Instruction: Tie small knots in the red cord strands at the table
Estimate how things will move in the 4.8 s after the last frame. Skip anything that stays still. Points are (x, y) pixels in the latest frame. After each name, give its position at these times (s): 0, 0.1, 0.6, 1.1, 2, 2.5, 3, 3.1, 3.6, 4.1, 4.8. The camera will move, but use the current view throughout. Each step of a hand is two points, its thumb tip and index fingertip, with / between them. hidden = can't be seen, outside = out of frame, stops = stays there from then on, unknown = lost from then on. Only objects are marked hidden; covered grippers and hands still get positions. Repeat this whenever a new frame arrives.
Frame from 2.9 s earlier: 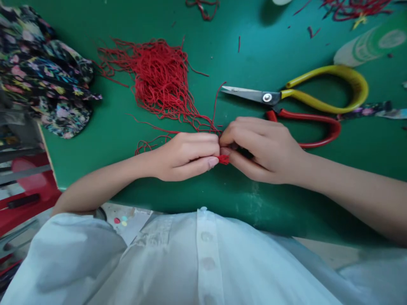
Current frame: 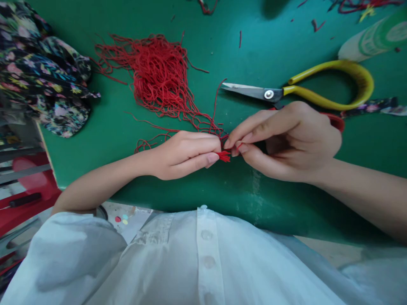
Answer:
small bundle of red cord strands: (224, 156) (224, 156) (224, 157) (224, 156) (203, 113) (230, 144) (231, 146) (231, 145) (230, 149) (227, 150) (215, 146)
left hand: (220, 158)/(206, 166) (220, 159)/(206, 166) (219, 159)/(205, 167) (219, 158)/(205, 166) (199, 116)/(206, 139) (227, 146)/(220, 161) (228, 148)/(219, 162) (228, 148)/(217, 162) (229, 153)/(210, 163) (227, 155)/(206, 164) (211, 153)/(191, 161)
right hand: (233, 150)/(246, 149) (234, 149)/(241, 146) (242, 132)/(238, 140) (246, 125)/(240, 129) (239, 147)/(256, 145) (217, 173)/(224, 167) (214, 168)/(225, 170) (217, 167)/(225, 171) (218, 164)/(228, 160) (235, 144)/(231, 146) (233, 129)/(226, 128)

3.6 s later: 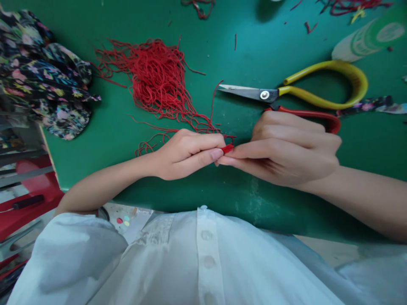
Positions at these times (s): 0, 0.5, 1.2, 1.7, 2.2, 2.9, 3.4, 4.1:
small bundle of red cord strands: (227, 149) (224, 150) (210, 147) hidden hidden (206, 174) (209, 179) (211, 186)
left hand: (225, 153)/(208, 163) (224, 155)/(204, 164) (206, 153)/(189, 162) unknown
right hand: (215, 164)/(225, 160) (232, 144)/(227, 147) (229, 130)/(223, 128) (222, 129)/(220, 129) (221, 126)/(219, 131) (228, 116)/(227, 123) (229, 117)/(228, 125) (227, 122)/(226, 125)

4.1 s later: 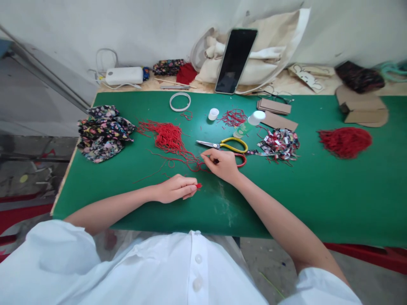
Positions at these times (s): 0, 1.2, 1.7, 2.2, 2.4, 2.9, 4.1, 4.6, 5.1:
small bundle of red cord strands: (198, 186) (201, 196) (202, 199) (202, 198) (202, 198) (180, 164) (181, 157) (182, 157) (179, 156)
left hand: (199, 187)/(188, 197) (199, 197)/(192, 203) (199, 201)/(195, 204) (199, 199)/(193, 204) (200, 199)/(192, 204) (177, 165)/(178, 177) (181, 155)/(178, 164) (183, 157)/(179, 166) (179, 155)/(178, 165)
right hand: (203, 155)/(203, 158) (188, 169)/(186, 166) (180, 159)/(182, 159) (181, 162)/(181, 159) (173, 165)/(174, 164) (183, 155)/(181, 159) (183, 159)/(184, 158) (184, 156)/(187, 156) (183, 157)/(182, 152)

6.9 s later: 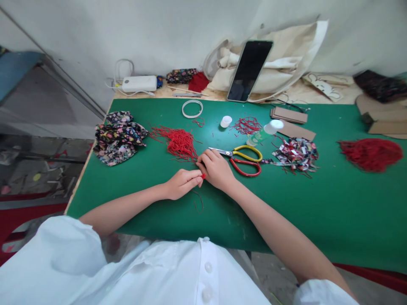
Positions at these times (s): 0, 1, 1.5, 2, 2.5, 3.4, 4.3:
small bundle of red cord strands: (203, 176) (188, 173) (188, 174) (191, 164) (192, 163) (189, 173) (190, 174)
left hand: (204, 179)/(199, 188) (189, 153)/(188, 162) (189, 152)/(189, 161) (193, 157)/(190, 167) (195, 158)/(190, 168) (192, 154)/(187, 164) (194, 158)/(191, 167)
right hand: (198, 162)/(198, 164) (201, 166)/(199, 168) (201, 170)/(200, 171) (197, 164)/(195, 161) (197, 164)/(198, 168) (198, 161)/(200, 165) (201, 165)/(203, 171)

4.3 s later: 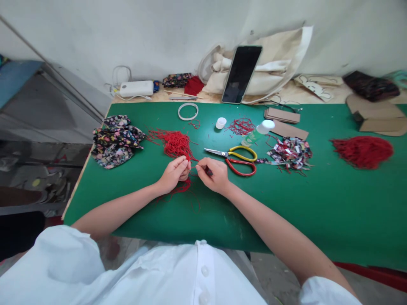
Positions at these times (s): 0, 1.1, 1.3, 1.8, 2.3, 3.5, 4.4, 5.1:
small bundle of red cord strands: (186, 175) (187, 177) (187, 177) (189, 174) (191, 167) (191, 167) (192, 168) (189, 174)
left hand: (189, 160)/(187, 169) (192, 163)/(190, 172) (193, 165)/(189, 175) stops
right hand: (197, 166)/(198, 172) (189, 177)/(189, 181) (190, 177)/(190, 180) (192, 172)/(193, 176) (194, 167)/(193, 169) (194, 165)/(194, 168) (192, 171)/(194, 176) (211, 153)/(225, 164)

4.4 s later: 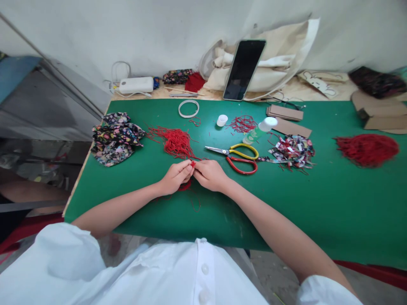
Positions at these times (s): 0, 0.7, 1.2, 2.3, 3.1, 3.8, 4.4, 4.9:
right hand: (192, 169)/(194, 174) (212, 150)/(226, 162) (244, 146)/(243, 161) (200, 159)/(200, 160) (208, 153)/(208, 158) (199, 159)/(201, 160) (200, 156)/(202, 159) (201, 156)/(203, 157)

